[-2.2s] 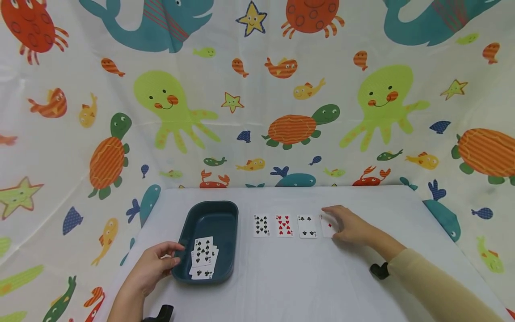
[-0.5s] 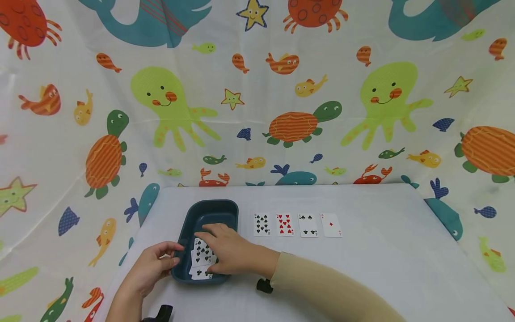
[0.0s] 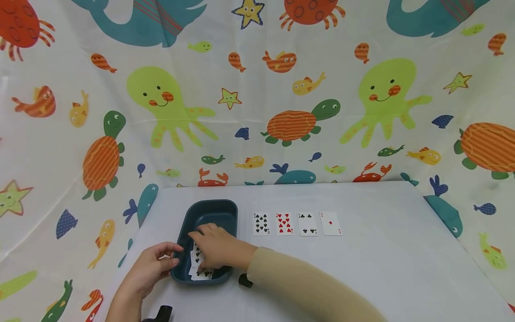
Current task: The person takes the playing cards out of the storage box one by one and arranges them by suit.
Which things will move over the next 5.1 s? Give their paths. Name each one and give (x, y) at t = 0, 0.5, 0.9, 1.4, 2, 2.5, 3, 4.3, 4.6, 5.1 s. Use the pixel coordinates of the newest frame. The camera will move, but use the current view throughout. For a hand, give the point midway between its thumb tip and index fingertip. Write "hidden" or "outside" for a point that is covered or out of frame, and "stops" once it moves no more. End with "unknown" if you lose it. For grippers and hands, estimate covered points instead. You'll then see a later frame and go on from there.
eight of spades card: (201, 251) (200, 255) (200, 256) (201, 254) (202, 253) (201, 253) (201, 250) (215, 244) (229, 249) (254, 252)
right hand: (186, 254) (189, 253) (187, 256) (188, 261) (188, 260) (188, 259) (184, 256) (200, 247) (214, 251) (241, 253)

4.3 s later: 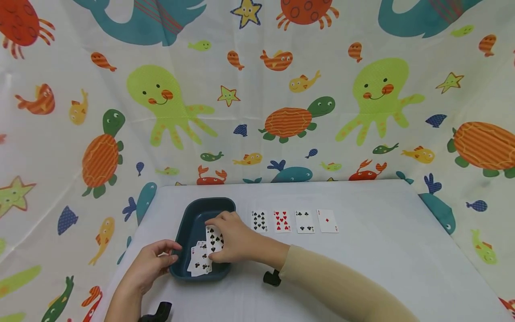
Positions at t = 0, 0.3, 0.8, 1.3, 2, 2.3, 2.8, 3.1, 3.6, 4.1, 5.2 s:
eight of spades card: (215, 239) (229, 243) (253, 245) (258, 248) (255, 242) (254, 241) (254, 244) (254, 246) stops
left hand: (174, 253) (174, 253) (174, 249) (173, 250) (174, 240) (174, 241) (173, 261) (174, 263) (174, 262) (172, 246) (172, 245)
right hand: (201, 241) (214, 245) (241, 246) (246, 251) (242, 244) (241, 240) (231, 250) (218, 251) (192, 258) (183, 246) (189, 251)

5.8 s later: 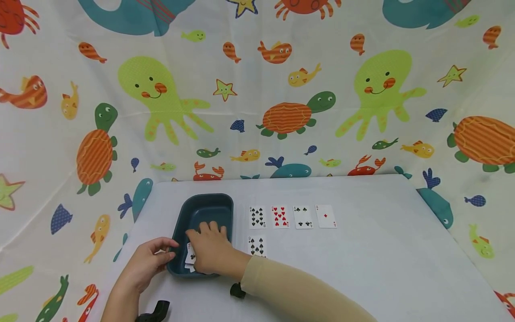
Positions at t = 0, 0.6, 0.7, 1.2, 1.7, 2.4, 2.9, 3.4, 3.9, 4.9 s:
five of clubs card: (199, 251) (194, 247) (196, 246) (202, 243) (218, 240) (259, 242) (288, 245) (308, 245) stops
right hand: (185, 252) (181, 248) (182, 248) (189, 247) (207, 243) (251, 244) (281, 247) (301, 247) (303, 247) (238, 241)

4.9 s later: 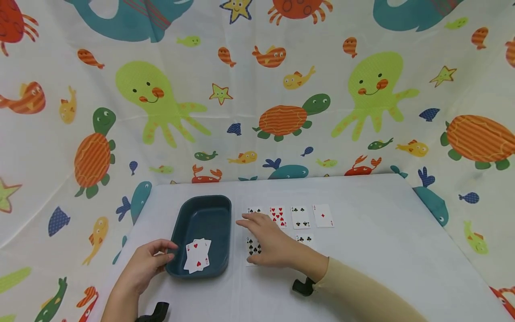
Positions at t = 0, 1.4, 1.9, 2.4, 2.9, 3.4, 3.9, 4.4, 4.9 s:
two of hearts card: (197, 255) (197, 256) (197, 256) (198, 256) (196, 254) (193, 249) (196, 246) (210, 243) (239, 245)
right hand: (236, 241) (184, 259) (184, 261) (182, 263) (180, 258) (175, 252) (181, 249) (195, 246) (224, 247)

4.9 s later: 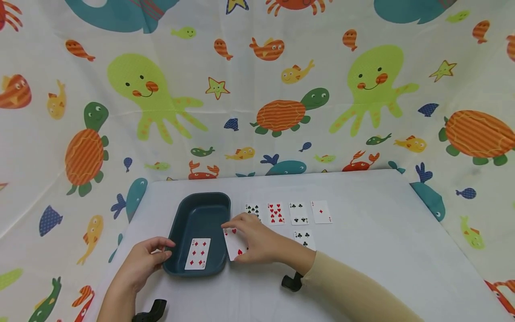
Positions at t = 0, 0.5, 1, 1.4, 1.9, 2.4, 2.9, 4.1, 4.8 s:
two of hearts card: (237, 242) (267, 245) (277, 247) stops
right hand: (221, 245) (254, 245) (265, 248) (261, 246) (230, 245) (190, 245) (177, 254) stops

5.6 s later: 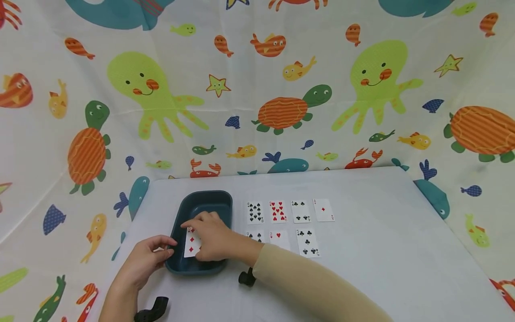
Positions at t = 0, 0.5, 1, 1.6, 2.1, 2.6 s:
six of diamonds card: (196, 241) (213, 238) (240, 235) (290, 236) (321, 240) (333, 242)
right hand: (182, 243) (200, 239) (229, 236) (280, 237) (313, 242) (324, 245)

